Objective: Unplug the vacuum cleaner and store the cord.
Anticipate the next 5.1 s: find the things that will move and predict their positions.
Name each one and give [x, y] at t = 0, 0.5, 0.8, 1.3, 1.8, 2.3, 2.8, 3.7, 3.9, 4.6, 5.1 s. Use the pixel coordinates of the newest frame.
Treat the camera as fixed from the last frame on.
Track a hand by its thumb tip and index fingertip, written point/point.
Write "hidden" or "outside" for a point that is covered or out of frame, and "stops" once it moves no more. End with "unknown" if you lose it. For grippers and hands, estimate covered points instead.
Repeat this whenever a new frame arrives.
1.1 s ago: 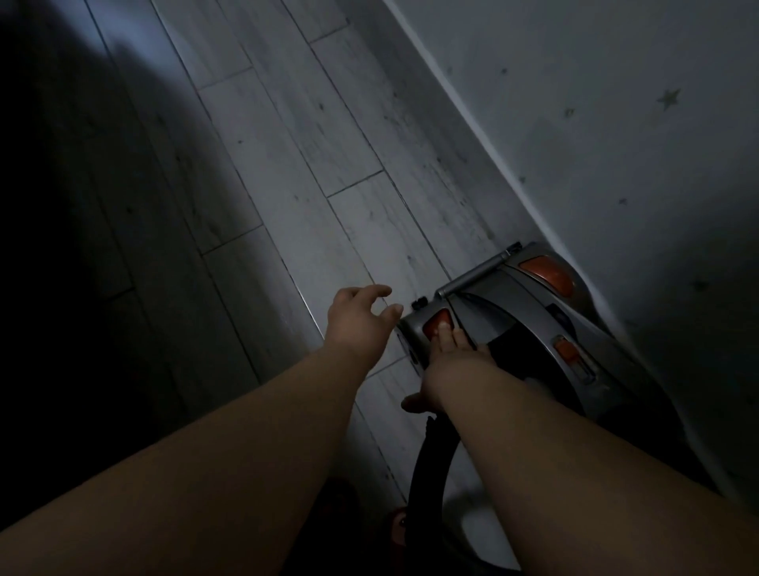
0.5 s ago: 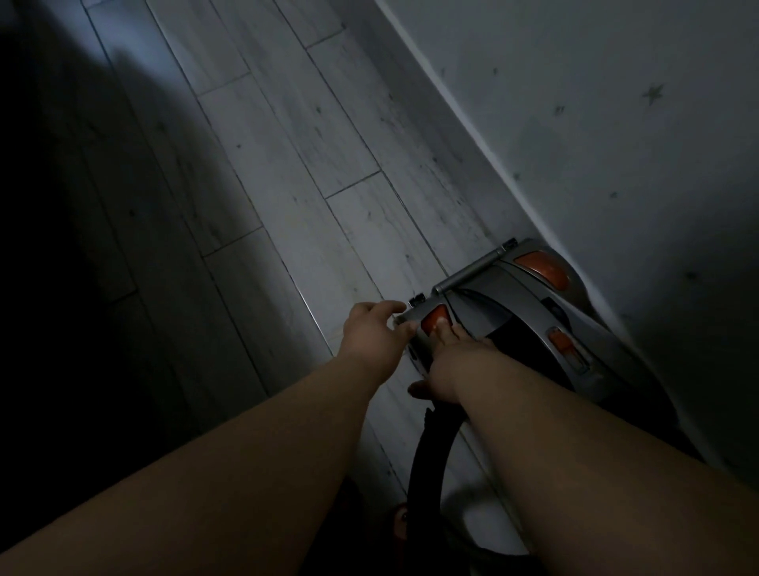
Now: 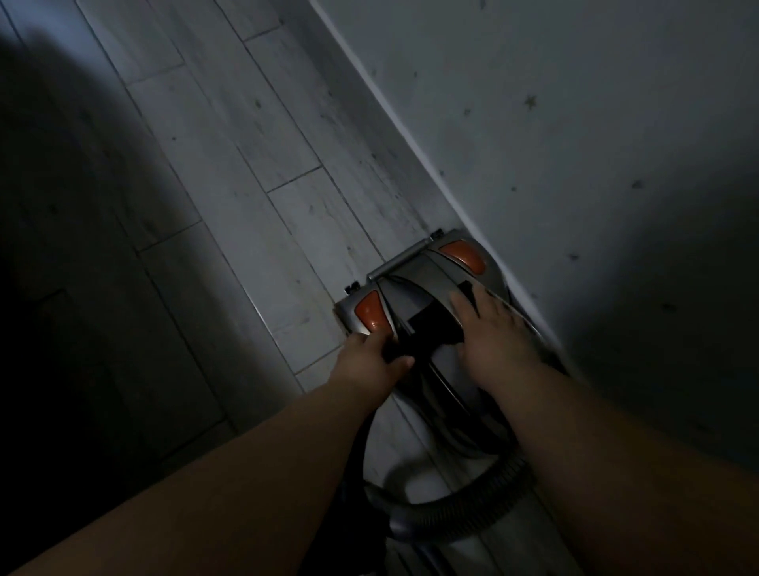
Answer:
grey canister vacuum cleaner with orange buttons and hose: [448, 347] [450, 348] [447, 346] [424, 339] [335, 242] outside hidden outside outside outside outside
left hand: [410, 357]/[391, 330] [402, 374]/[400, 327] [395, 371]/[400, 326] [367, 359]/[376, 316] [247, 253]/[266, 196] unknown
right hand: [463, 338]/[454, 287] [459, 339]/[454, 281] [454, 334]/[458, 272] [430, 328]/[439, 272] [348, 212]/[368, 140] outside unknown

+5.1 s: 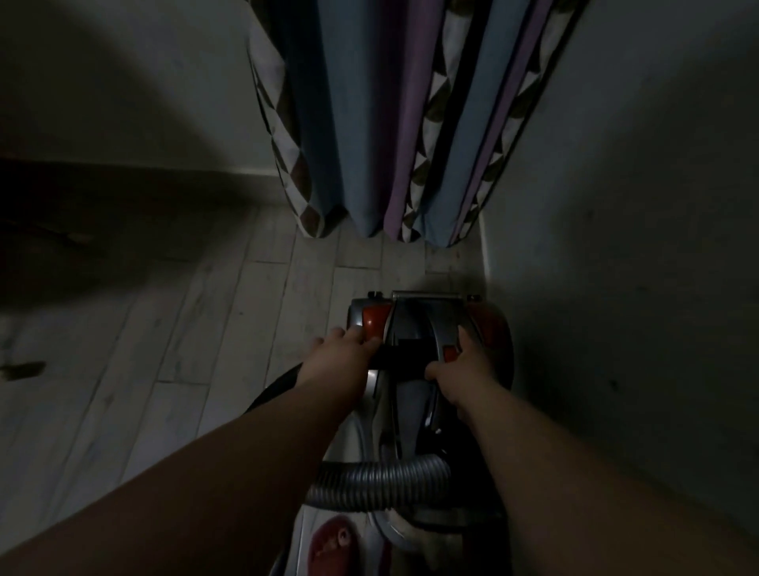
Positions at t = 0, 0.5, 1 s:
grey canister vacuum cleaner with orange buttons and hose: [425, 398] [424, 349] [427, 349]
left hand: [355, 370]/[379, 328] [380, 334]/[391, 301] [387, 332]/[400, 302]
right hand: [423, 371]/[452, 325] [421, 335]/[445, 303] [418, 328]/[444, 301]

